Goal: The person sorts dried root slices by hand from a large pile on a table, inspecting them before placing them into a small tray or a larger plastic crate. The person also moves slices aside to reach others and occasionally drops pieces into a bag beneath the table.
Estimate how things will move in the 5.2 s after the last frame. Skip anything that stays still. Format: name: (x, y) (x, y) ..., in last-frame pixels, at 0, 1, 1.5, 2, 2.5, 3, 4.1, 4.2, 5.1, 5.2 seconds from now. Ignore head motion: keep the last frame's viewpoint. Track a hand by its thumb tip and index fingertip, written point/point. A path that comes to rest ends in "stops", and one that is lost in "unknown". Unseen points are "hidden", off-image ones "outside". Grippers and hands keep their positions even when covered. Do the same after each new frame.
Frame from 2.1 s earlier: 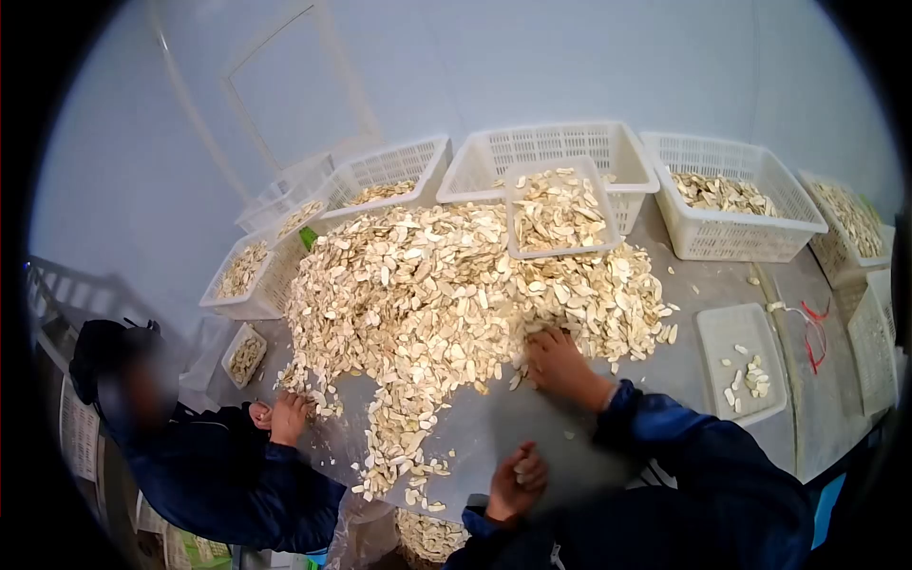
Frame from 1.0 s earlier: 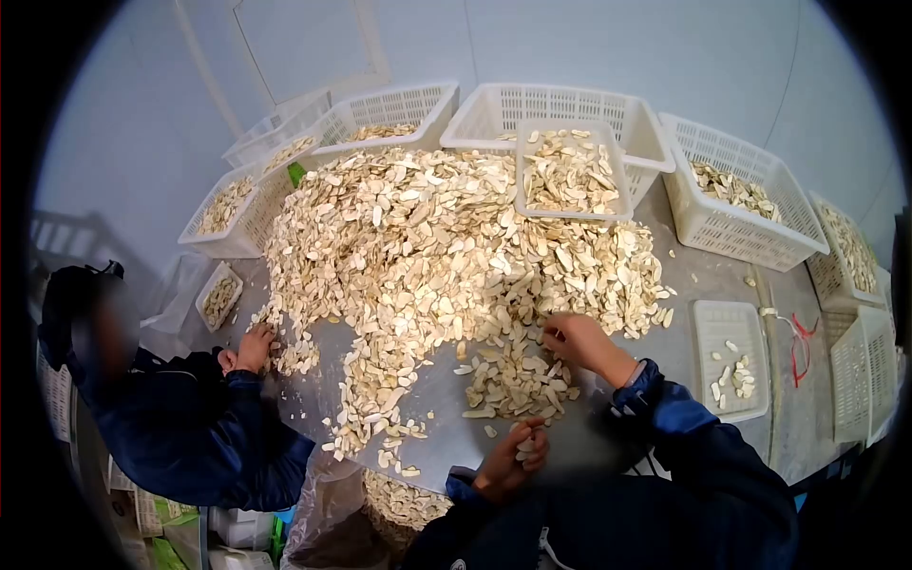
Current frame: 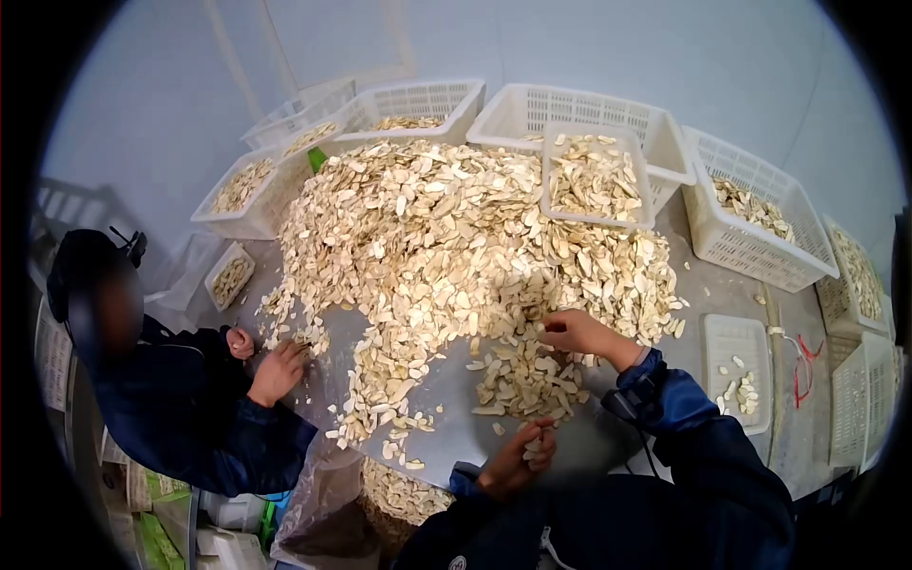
left hand: (535, 429)/(552, 422) (533, 427)/(552, 422) (532, 425)/(553, 424) (533, 424)/(553, 422) (527, 424)/(550, 419) (534, 427)/(545, 434) (536, 433)/(545, 433) (536, 433)/(547, 431) (543, 436)/(549, 445) (544, 436)/(550, 446)
right hand: (541, 339)/(545, 337) (562, 361)/(564, 354) (549, 364)/(562, 362) (572, 364)/(576, 359) (565, 389)/(559, 379) (571, 390)/(569, 379) (569, 391)/(566, 386) (582, 335)/(578, 333) (551, 395)/(551, 383) (558, 391)/(558, 377)

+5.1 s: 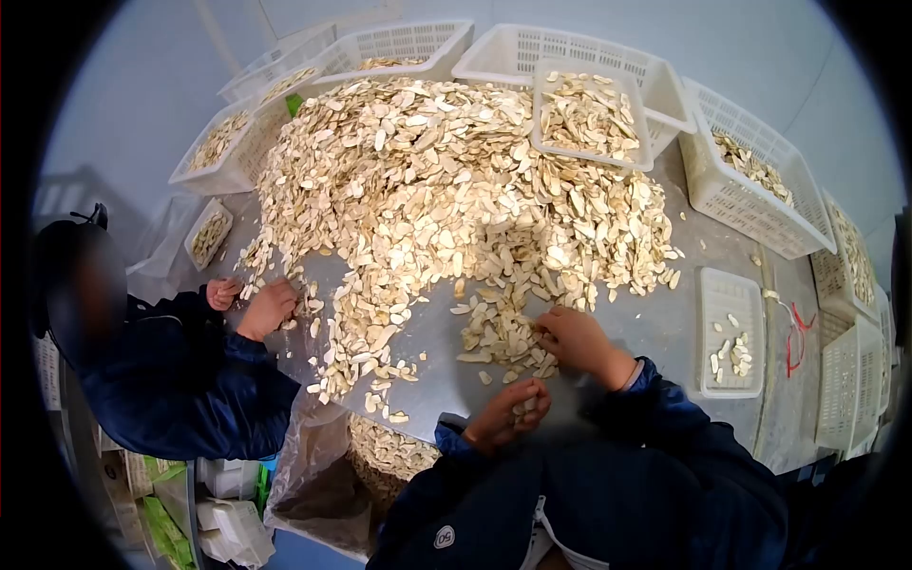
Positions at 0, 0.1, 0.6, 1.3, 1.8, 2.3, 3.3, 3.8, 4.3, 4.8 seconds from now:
handful of dried root slices: (523, 409) (523, 410) (524, 413) (528, 421) (512, 406) (509, 404) (510, 396) (509, 408) (504, 397) (519, 416)
small batch of dried root slices: (502, 333) (502, 333) (502, 333) (482, 334) (453, 364) stops
left hand: (533, 387)/(540, 397) (534, 386)/(541, 398) (535, 386)/(535, 401) (542, 396)/(550, 406) (505, 369)/(524, 381) (503, 374)/(523, 382) (505, 369)/(525, 372) (514, 384)/(521, 386) (501, 369)/(519, 375) (529, 395)/(537, 403)
right hand: (541, 342)/(542, 329) (549, 338)/(549, 323) (543, 324)/(540, 312) (484, 350)/(485, 339) (503, 356)/(506, 353) (492, 325)/(488, 319) (507, 340)/(505, 337) (492, 339)/(492, 333) (521, 349)/(518, 349) (491, 352)/(491, 345)

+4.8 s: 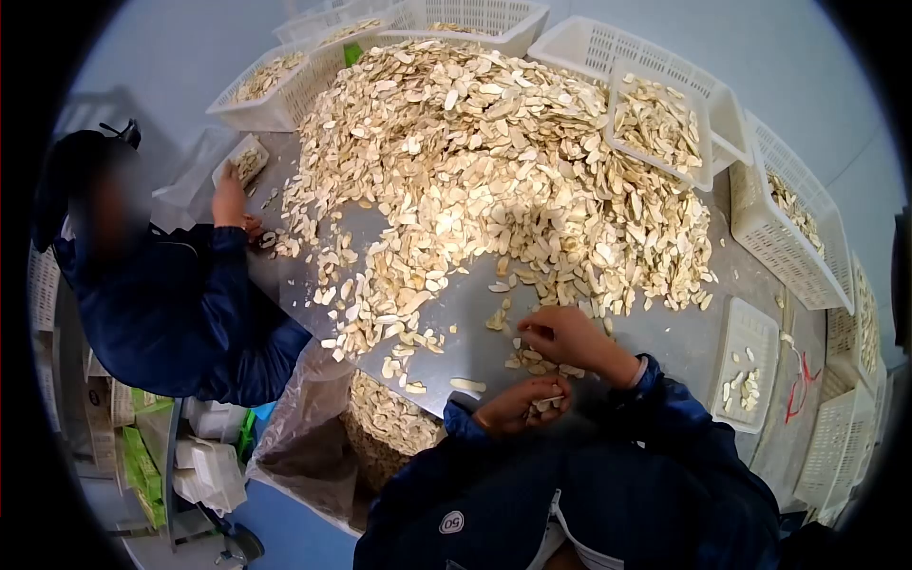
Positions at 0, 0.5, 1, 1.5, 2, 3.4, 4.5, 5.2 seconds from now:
left hand: (558, 388)/(564, 397) (566, 401)/(569, 411) (547, 363)/(561, 384) (563, 399)/(568, 408) (554, 371)/(563, 392) (557, 391)/(566, 392) stops
right hand: (529, 338)/(530, 330) (545, 349)/(545, 342) (557, 352)/(560, 361) (537, 355)/(539, 350) (562, 340)/(562, 347) (488, 343)/(477, 339) (497, 325)/(494, 317) (507, 334)/(503, 326)

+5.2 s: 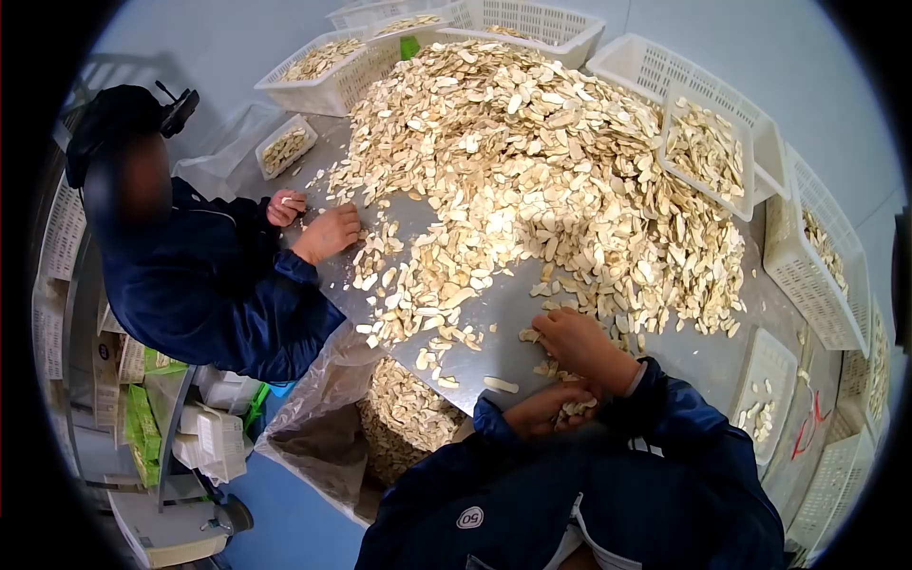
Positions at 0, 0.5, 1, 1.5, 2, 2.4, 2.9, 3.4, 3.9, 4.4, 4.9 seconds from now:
right hand: (547, 339)/(544, 330) (547, 340)/(541, 332) (545, 336)/(542, 330) (543, 337)/(540, 328) (539, 335)/(536, 329) (542, 332)/(546, 318) (539, 336)/(545, 326) (543, 345)/(547, 334) (546, 335)/(549, 323) (543, 339)/(546, 330) (574, 313)/(577, 295)

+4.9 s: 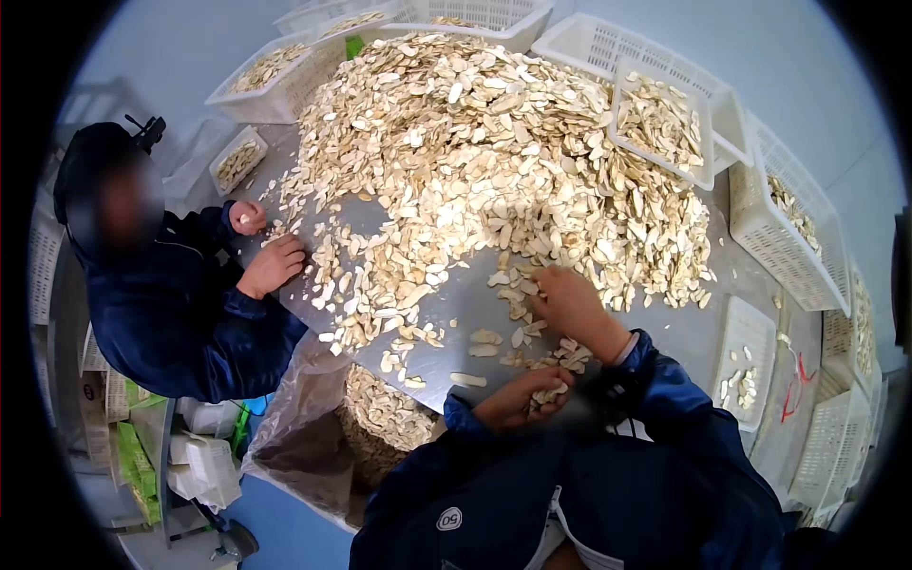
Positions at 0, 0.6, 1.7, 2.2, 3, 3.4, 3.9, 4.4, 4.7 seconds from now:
right hand: (533, 300)/(535, 281) (562, 297)/(565, 287) (560, 326)/(553, 308) (554, 334)/(550, 321) (531, 320)/(520, 294) (501, 344)/(488, 317) (505, 320)/(490, 299) (532, 289)/(527, 271) (528, 284)/(525, 271)

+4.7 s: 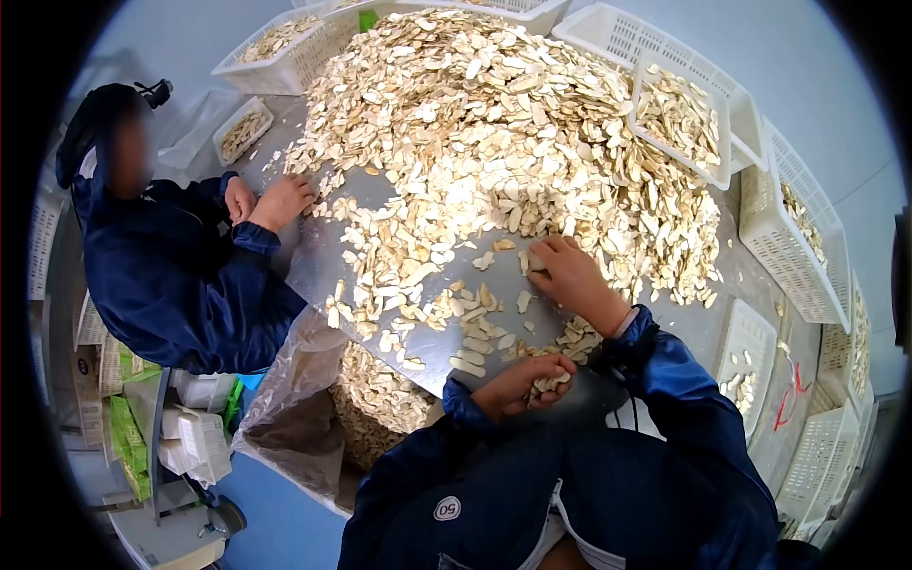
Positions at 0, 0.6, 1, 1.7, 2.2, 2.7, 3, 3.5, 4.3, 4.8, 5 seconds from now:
left hand: (561, 368)/(571, 372) (558, 353)/(571, 367) (559, 355)/(571, 368) (559, 357)/(571, 367) (558, 356)/(569, 368) (553, 345)/(569, 363) (551, 346)/(567, 361) (547, 341)/(567, 361) (550, 350)/(565, 363) (561, 359)/(568, 377) (560, 356)/(570, 377)
right hand: (537, 269)/(535, 255) (567, 288)/(559, 282) (567, 291)/(560, 282) (546, 281)/(542, 277) (539, 288)/(535, 281) (526, 299)/(517, 287) (530, 293)/(526, 286) (581, 323)/(571, 311) (562, 300)/(557, 292) (604, 324)/(605, 316) (617, 332)/(621, 330)

